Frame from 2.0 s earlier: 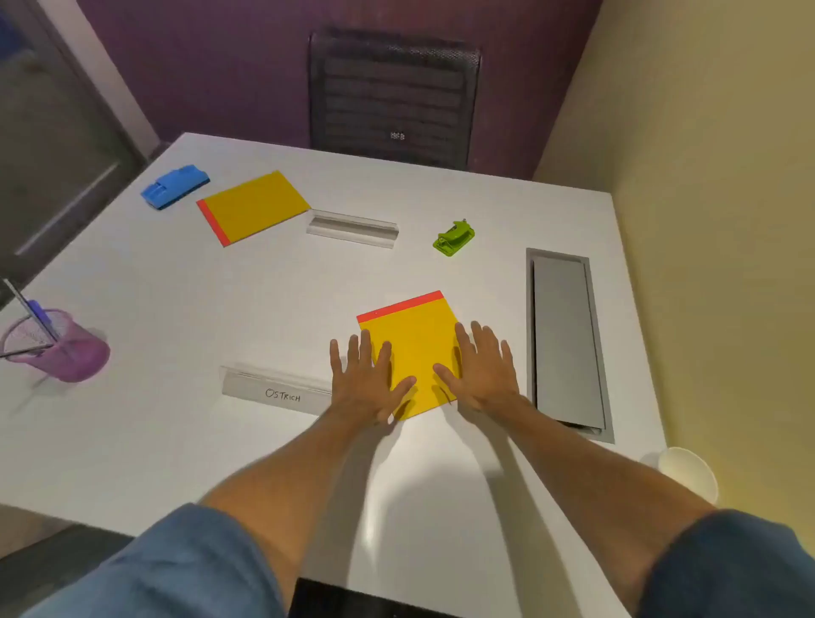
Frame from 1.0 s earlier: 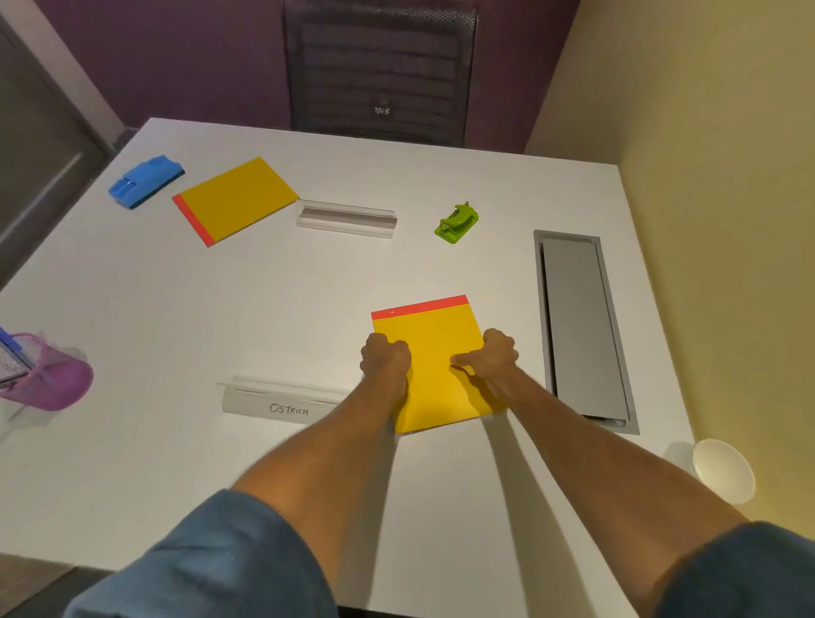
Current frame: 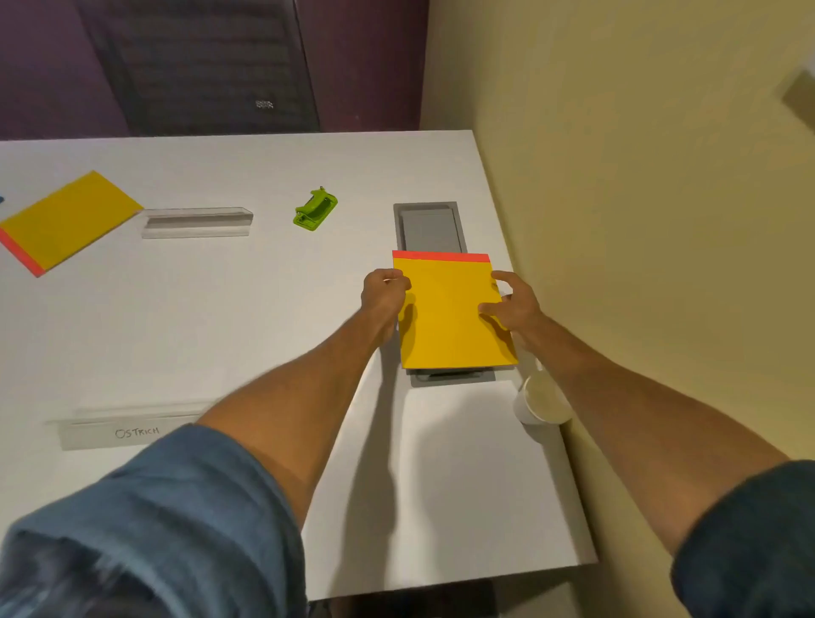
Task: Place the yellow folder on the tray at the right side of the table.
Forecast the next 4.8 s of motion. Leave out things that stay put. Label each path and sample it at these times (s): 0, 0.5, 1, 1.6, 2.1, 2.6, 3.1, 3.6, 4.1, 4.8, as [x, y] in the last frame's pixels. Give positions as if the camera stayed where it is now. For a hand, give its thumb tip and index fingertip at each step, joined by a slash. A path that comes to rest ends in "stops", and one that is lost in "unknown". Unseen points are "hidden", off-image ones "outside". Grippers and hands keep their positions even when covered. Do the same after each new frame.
yellow folder with red spine: [450, 311] [466, 328] [472, 329] [475, 328] [477, 311] stops
left hand: [404, 284]/[398, 275] [434, 311]/[427, 301] [444, 310]/[440, 301] [453, 314]/[433, 293] [399, 337]/[367, 290] [192, 450]/[150, 366] outside outside outside outside
right hand: [476, 308]/[491, 280] [483, 327]/[493, 300] [502, 339]/[500, 309] [492, 321]/[505, 307] [410, 332]/[440, 284] [210, 442]/[260, 345] outside outside outside outside

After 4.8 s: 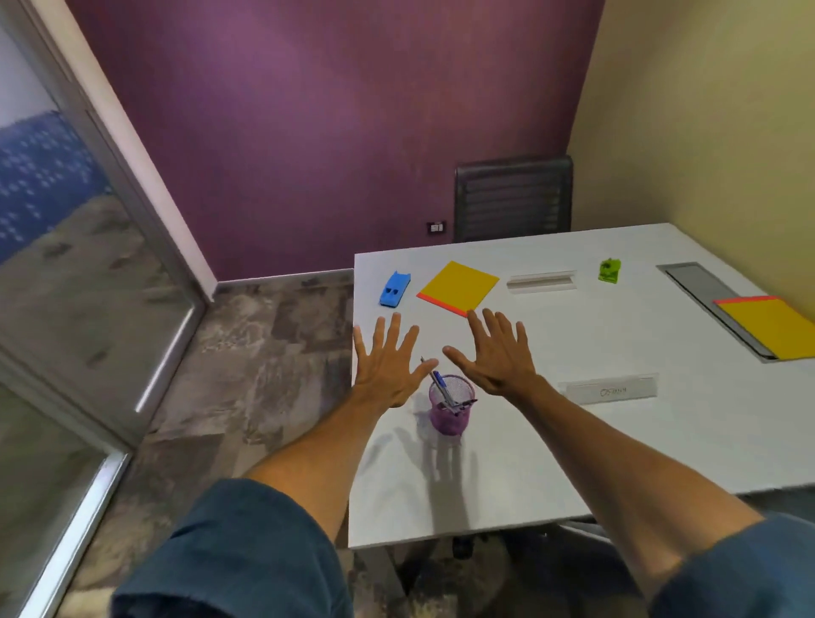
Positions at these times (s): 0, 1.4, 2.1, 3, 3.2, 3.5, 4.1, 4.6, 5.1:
yellow folder with red spine: [458, 288] [458, 288] [461, 301] [459, 317] [456, 307] [446, 274] [416, 222] [478, 262] [644, 270]
left hand: [432, 359]/[414, 319] [449, 316]/[442, 298] [447, 307]/[438, 293] [433, 296]/[413, 297] [429, 295]/[422, 298] [413, 269]/[413, 262] [371, 207]/[376, 196] [436, 231]/[441, 212] [613, 256]/[593, 230]
right hand: [448, 346]/[472, 309] [455, 314]/[461, 302] [467, 313]/[475, 301] [472, 306]/[483, 309] [472, 298]/[484, 293] [468, 268]/[479, 259] [451, 182]/[469, 162] [526, 227]/[524, 224] [787, 263]/[780, 255]

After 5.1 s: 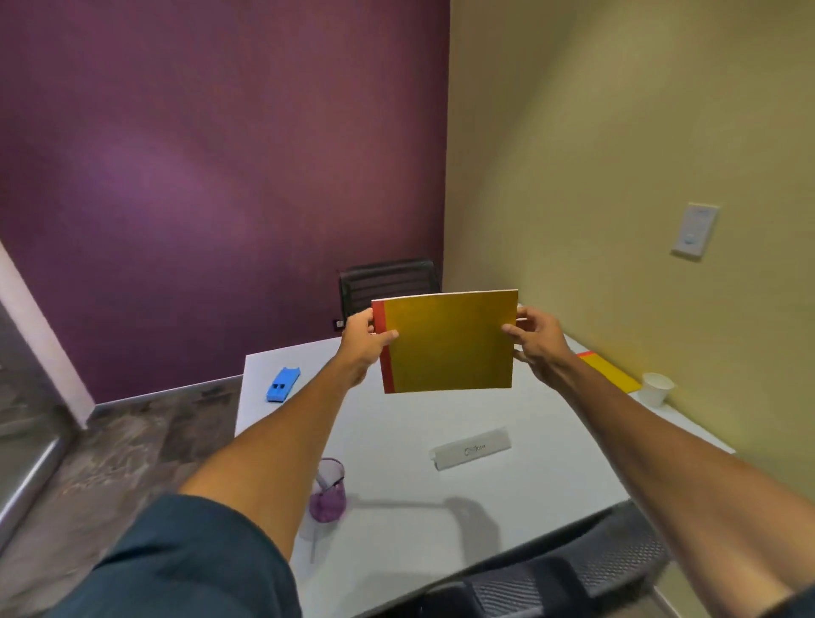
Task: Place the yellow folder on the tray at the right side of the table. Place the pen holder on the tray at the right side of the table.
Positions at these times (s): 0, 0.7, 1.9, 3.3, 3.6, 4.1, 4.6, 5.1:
yellow folder with red spine: [446, 340] [592, 351] [570, 342] [587, 386] [588, 386] [592, 377] [587, 371] [587, 371]
left hand: [398, 331]/[388, 314] [583, 311]/[593, 304] [559, 334]/[556, 332] [576, 371]/[570, 376] [576, 370]/[574, 373] [583, 355]/[566, 355] [574, 350]/[545, 340] [562, 396]/[520, 375]
right hand: [505, 325]/[501, 320] [646, 343]/[638, 332] [608, 332]/[604, 330] [599, 367]/[601, 364] [599, 364]/[600, 363] [597, 351]/[593, 343] [580, 347]/[568, 329] [568, 392]/[550, 365]

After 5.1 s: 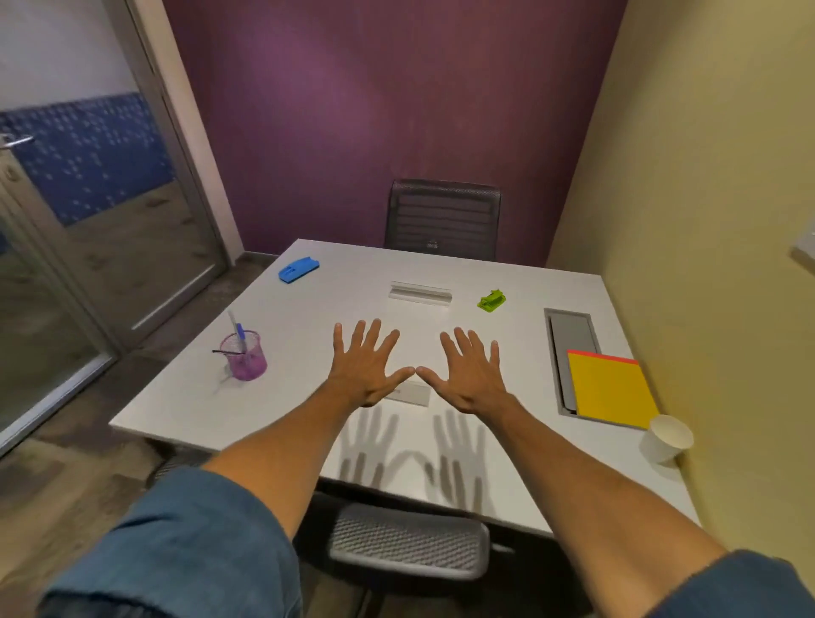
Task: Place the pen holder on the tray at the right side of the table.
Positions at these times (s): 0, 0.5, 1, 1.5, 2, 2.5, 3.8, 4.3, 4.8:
purple mesh pen holder: [244, 356] [244, 356] [244, 356] [244, 356] [244, 356] [245, 352] [354, 337] [471, 403] [565, 409]
left hand: [411, 364]/[395, 325] [238, 385]/[224, 341] [196, 371]/[183, 337] [203, 361]/[194, 336] [224, 376]/[218, 357] [227, 386]/[223, 365] [331, 361]/[339, 324] [429, 410]/[431, 360] [513, 404]/[513, 357]
right hand: [420, 364]/[444, 331] [250, 387]/[284, 339] [197, 368]/[236, 329] [201, 358]/[247, 326] [224, 368]/[267, 339] [226, 368]/[249, 340] [325, 354]/[371, 316] [436, 423]/[496, 379] [530, 425]/[588, 389]

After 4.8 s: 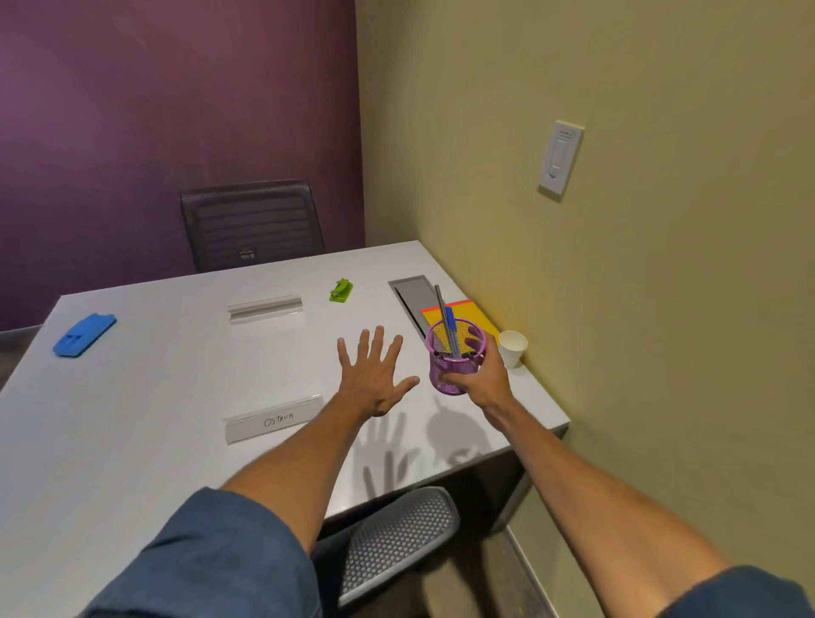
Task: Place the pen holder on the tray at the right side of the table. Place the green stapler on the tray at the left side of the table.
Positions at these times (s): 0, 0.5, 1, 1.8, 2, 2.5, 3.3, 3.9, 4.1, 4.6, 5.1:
purple mesh pen holder: [455, 356] [462, 314] [461, 289] [453, 277] stops
left hand: [415, 372]/[397, 332] [426, 338]/[408, 310] [432, 315]/[414, 296] [424, 304]/[402, 303] [420, 315]/[402, 304] [422, 318]/[403, 311] [417, 313]/[399, 300] [413, 329]/[389, 308] [406, 337]/[379, 315] [380, 379]/[338, 349] [210, 493]/[142, 460]
right hand: [436, 382]/[465, 332] [450, 336]/[468, 296] [449, 302]/[464, 276] [443, 286]/[457, 269] [442, 284]/[457, 270] [444, 286]/[462, 273] [449, 302]/[463, 287] [429, 323]/[437, 296] [423, 332]/[429, 302] [394, 376]/[391, 335] [227, 488]/[229, 419]

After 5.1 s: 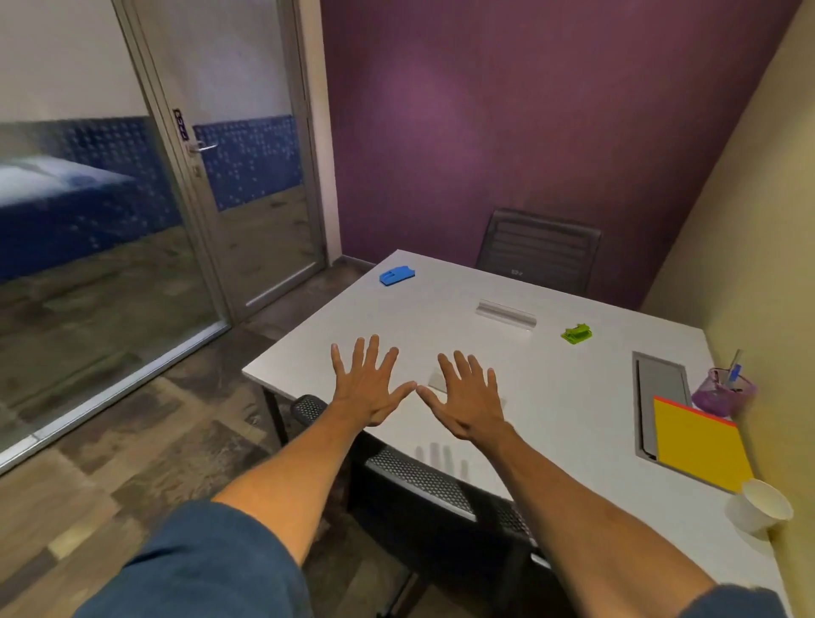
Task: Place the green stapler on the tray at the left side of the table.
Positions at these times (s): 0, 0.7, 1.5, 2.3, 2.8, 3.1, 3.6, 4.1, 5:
left hand: [411, 380]/[394, 341] [210, 338]/[197, 317] [180, 269]/[170, 256] [225, 227]/[226, 215] [300, 204]/[301, 196] [331, 197]/[335, 191] [384, 186]/[390, 180] [439, 188]/[447, 184] [530, 196]/[544, 193]
right hand: [421, 383]/[442, 351] [215, 339]/[243, 312] [189, 268]/[211, 255] [229, 227]/[250, 221] [301, 207]/[318, 203] [333, 198]/[350, 196] [384, 188]/[400, 188] [440, 190]/[457, 192] [530, 195]/[546, 201]

